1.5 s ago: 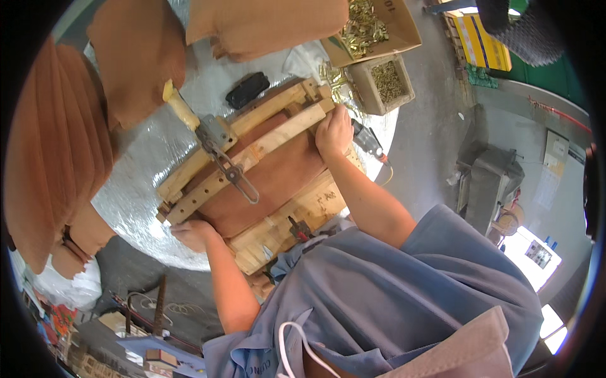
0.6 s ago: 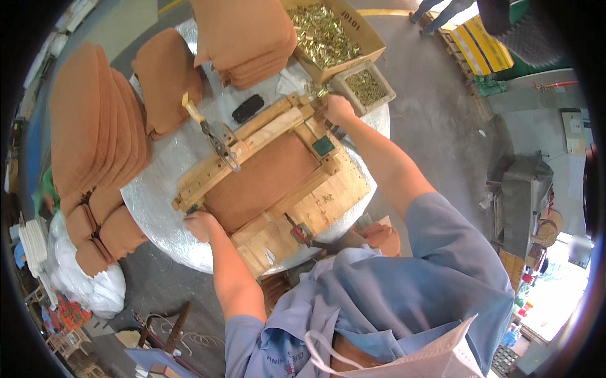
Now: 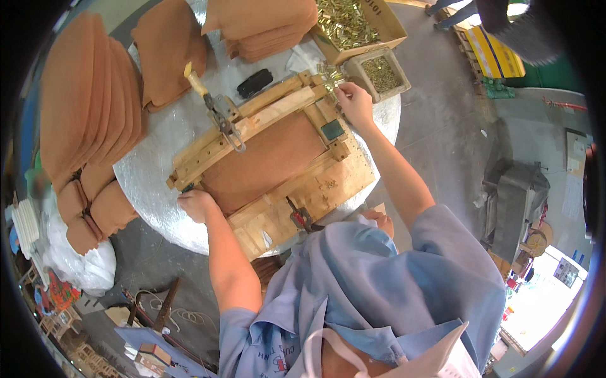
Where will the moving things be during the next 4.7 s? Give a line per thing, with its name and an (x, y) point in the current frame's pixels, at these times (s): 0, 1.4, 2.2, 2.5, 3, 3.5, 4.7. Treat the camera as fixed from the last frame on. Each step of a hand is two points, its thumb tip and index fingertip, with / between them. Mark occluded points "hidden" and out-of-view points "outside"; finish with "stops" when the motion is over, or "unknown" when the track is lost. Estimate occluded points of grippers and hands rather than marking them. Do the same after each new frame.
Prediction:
grey pneumatic screwdriver with orange collar: (357, 127) (357, 127) (357, 127) (357, 127) (357, 127) (357, 127) (382, 130)
small brass bracket: (336, 88) (203, 181) (201, 181) (202, 184) (202, 184) (202, 184) hidden
right hand: (336, 93)/(338, 90) (215, 191)/(210, 183) (207, 188)/(207, 184) (271, 156)/(270, 149) (314, 118)/(318, 115) (309, 116)/(318, 115) (373, 126)/(383, 109)

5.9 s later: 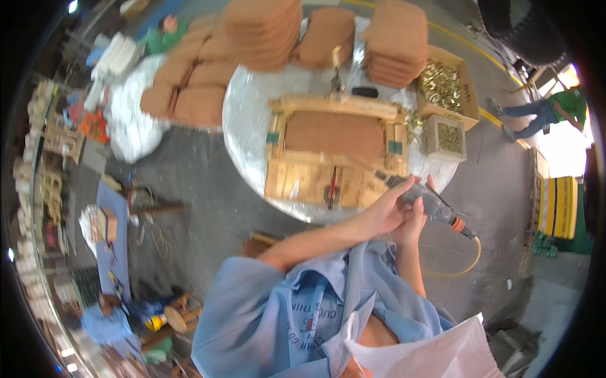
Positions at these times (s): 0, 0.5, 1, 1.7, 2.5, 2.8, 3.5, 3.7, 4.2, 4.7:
grey pneumatic screwdriver with orange collar: (426, 200) (411, 198) (364, 180) (260, 114) hidden hidden hidden hidden hidden (253, 76)
left hand: (410, 179)/(420, 181) (409, 187)/(417, 195) (279, 226)/(284, 237) (256, 200)/(259, 206) (253, 188)/(251, 196) (247, 187)/(249, 193) (259, 189)/(257, 193) (256, 187)/(254, 190) (259, 189)/(258, 194) (262, 198)/(262, 200)
right hand: (419, 199)/(430, 181) (425, 201)/(433, 184) (356, 183)/(367, 165) (264, 115)/(270, 99) (256, 91)/(272, 86) (252, 90)/(265, 88) (221, 99)/(232, 98) (241, 90)/(256, 90) (226, 81)/(248, 75) (233, 76)/(254, 60)

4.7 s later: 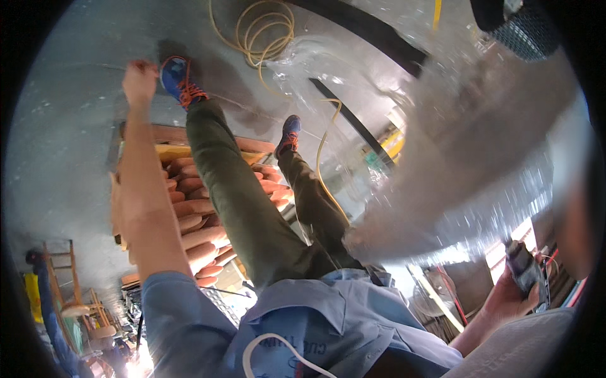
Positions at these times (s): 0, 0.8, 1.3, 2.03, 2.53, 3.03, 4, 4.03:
grey pneumatic screwdriver with orange collar: (526, 270) (438, 284) (398, 250) (390, 241) (406, 223) (406, 238) (401, 233) (401, 233)
right hand: (537, 287)/(543, 262) (433, 290)/(445, 280) (401, 252)/(403, 243) (393, 240)/(395, 233) (408, 223)/(412, 216) (408, 239)/(412, 231) (403, 233)/(407, 227) (403, 232)/(407, 227)

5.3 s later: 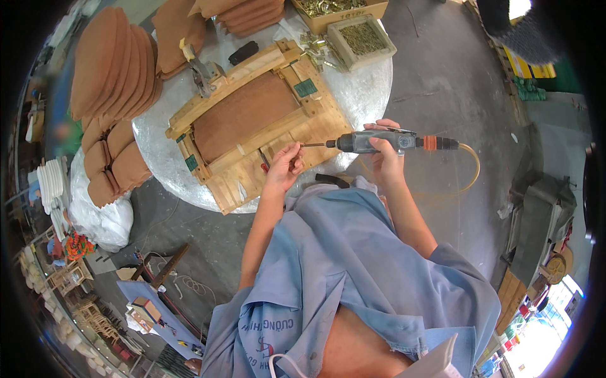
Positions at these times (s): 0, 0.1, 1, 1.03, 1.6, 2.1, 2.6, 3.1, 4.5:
grey pneumatic screwdriver with orange collar: (379, 142) (379, 135) (322, 60) (322, 60) (287, 39) (293, 44) (350, 121) (355, 149) (368, 120)
left hand: (295, 144)/(299, 146) (293, 139)/(298, 142) (287, 94)/(287, 81) (287, 94)/(287, 81) (288, 94)/(288, 81) (285, 91)/(285, 81) (255, 131)/(271, 120) (260, 132)/(277, 124) (277, 118)/(286, 119)
right hand: (373, 140)/(378, 120) (375, 133)/(379, 113) (304, 66)/(309, 47) (303, 66)/(308, 47) (273, 53)/(274, 37) (277, 58)/(278, 41) (326, 130)/(333, 100) (334, 156)/(341, 127) (346, 120)/(358, 95)

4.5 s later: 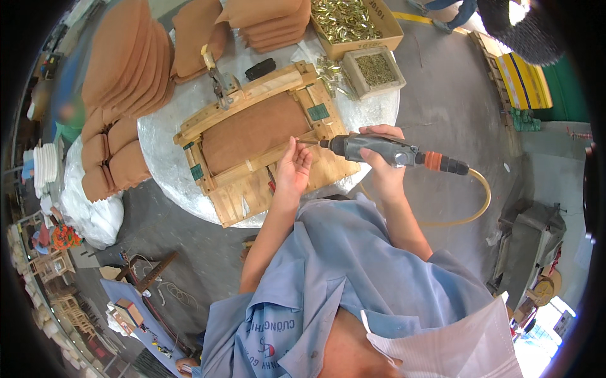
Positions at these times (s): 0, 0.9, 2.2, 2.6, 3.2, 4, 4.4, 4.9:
grey pneumatic screwdriver with orange collar: (381, 150) (335, 77) (308, 74) (312, 72) (370, 150) (306, 197) (278, 220) (253, 216)
left hand: (289, 138)/(297, 140) (284, 124)/(290, 136) (286, 124)/(292, 136) (279, 124)/(291, 133) (252, 135)/(286, 122) (231, 150)/(251, 144) (227, 172)/(234, 170) (214, 177)/(218, 176)
right hand: (361, 149)/(373, 127) (319, 85)/(324, 64) (292, 86)/(291, 70) (300, 83)/(299, 64) (346, 156)/(357, 126) (288, 199)/(306, 172) (262, 216)/(283, 190) (239, 216)/(257, 188)

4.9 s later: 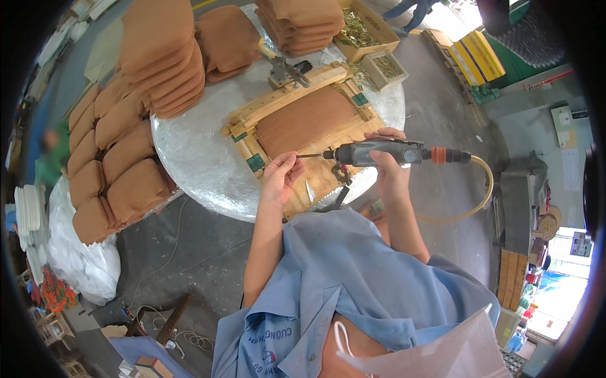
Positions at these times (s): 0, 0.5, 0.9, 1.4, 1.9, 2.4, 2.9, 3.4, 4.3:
grey pneumatic screwdriver with orange collar: (383, 152) (363, 133) (321, 114) (286, 116) (281, 113) (265, 106) (248, 102) (259, 107) (328, 153)
left hand: (290, 156)/(294, 155) (277, 154)/(281, 152) (257, 146)/(253, 154) (260, 142)/(259, 149) (261, 141)/(258, 150) (260, 140)/(257, 149) (260, 142)/(258, 146) (257, 137)/(258, 146) (244, 158)/(272, 151)
right hand: (374, 153)/(380, 130) (359, 131)/(361, 113) (305, 120)/(312, 99) (273, 124)/(273, 104) (269, 121)/(269, 103) (251, 115)/(251, 98) (237, 117)/(237, 104) (247, 120)/(247, 105) (310, 157)/(317, 131)

